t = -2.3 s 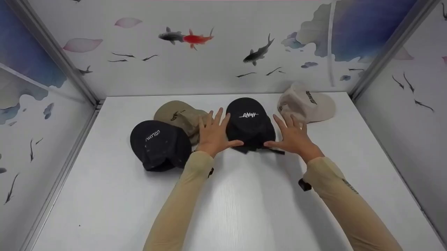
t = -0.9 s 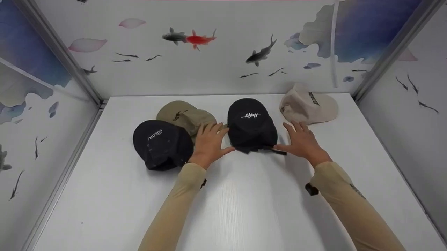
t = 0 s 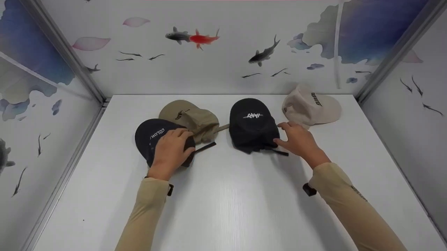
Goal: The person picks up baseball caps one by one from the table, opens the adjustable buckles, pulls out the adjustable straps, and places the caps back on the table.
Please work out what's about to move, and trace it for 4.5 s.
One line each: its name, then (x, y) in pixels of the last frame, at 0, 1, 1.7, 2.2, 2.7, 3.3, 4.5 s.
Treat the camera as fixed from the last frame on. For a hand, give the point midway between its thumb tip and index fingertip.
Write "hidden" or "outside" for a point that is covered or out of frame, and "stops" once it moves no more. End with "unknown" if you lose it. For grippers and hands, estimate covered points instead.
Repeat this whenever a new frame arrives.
dark navy baseball cap: (163, 143) (165, 144) (173, 152) (191, 157) (198, 156) (203, 152) (211, 142)
left hand: (197, 141) (174, 144) (166, 133) (186, 135) (196, 135) (197, 132) (215, 148)
right hand: (279, 134) (249, 137) (237, 138) (223, 151) (225, 157) (230, 149) (241, 138)

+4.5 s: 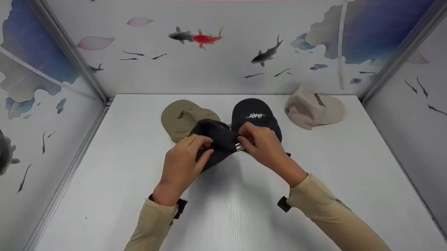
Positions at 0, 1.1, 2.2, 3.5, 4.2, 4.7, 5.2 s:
dark navy baseball cap: (213, 142) (237, 134) (240, 137) stops
left hand: (216, 148) (239, 138) (246, 135) (235, 135) (236, 139) stops
right hand: (243, 138) (252, 124) (250, 129) (240, 135) (241, 139) stops

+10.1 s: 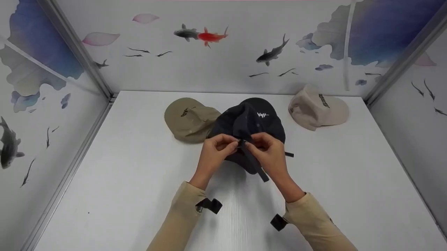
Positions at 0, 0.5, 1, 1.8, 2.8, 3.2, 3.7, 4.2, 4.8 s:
left hand: (241, 143) (241, 146) (242, 144) (231, 139) (233, 139) (231, 137) (227, 135) (235, 135) (238, 138)
right hand: (250, 142) (256, 140) (257, 139) (257, 142) (255, 143) (257, 143) (261, 141) (263, 140) (265, 140)

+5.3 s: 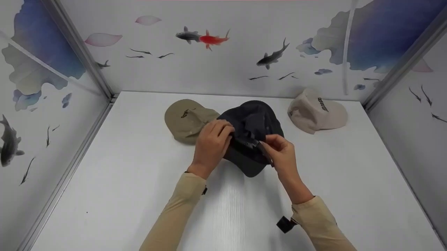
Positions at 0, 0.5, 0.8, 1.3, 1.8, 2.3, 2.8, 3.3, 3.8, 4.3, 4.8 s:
left hand: (235, 132) (235, 130) (233, 131) (227, 130) (229, 133) (238, 137) (238, 133) (236, 130) (234, 129) (228, 129) (224, 128)

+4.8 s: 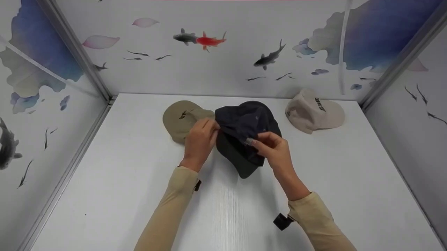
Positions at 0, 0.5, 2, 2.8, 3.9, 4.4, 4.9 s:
dark navy baseball cap: (242, 138) (243, 139) (239, 141) (234, 145) (226, 152) (225, 157) (215, 159)
left hand: (221, 129) (209, 128) (231, 113) (236, 114) (227, 127) (225, 134) (217, 137)
right hand: (257, 141) (261, 142) (254, 148) (252, 155) (258, 155) (263, 152) (268, 148)

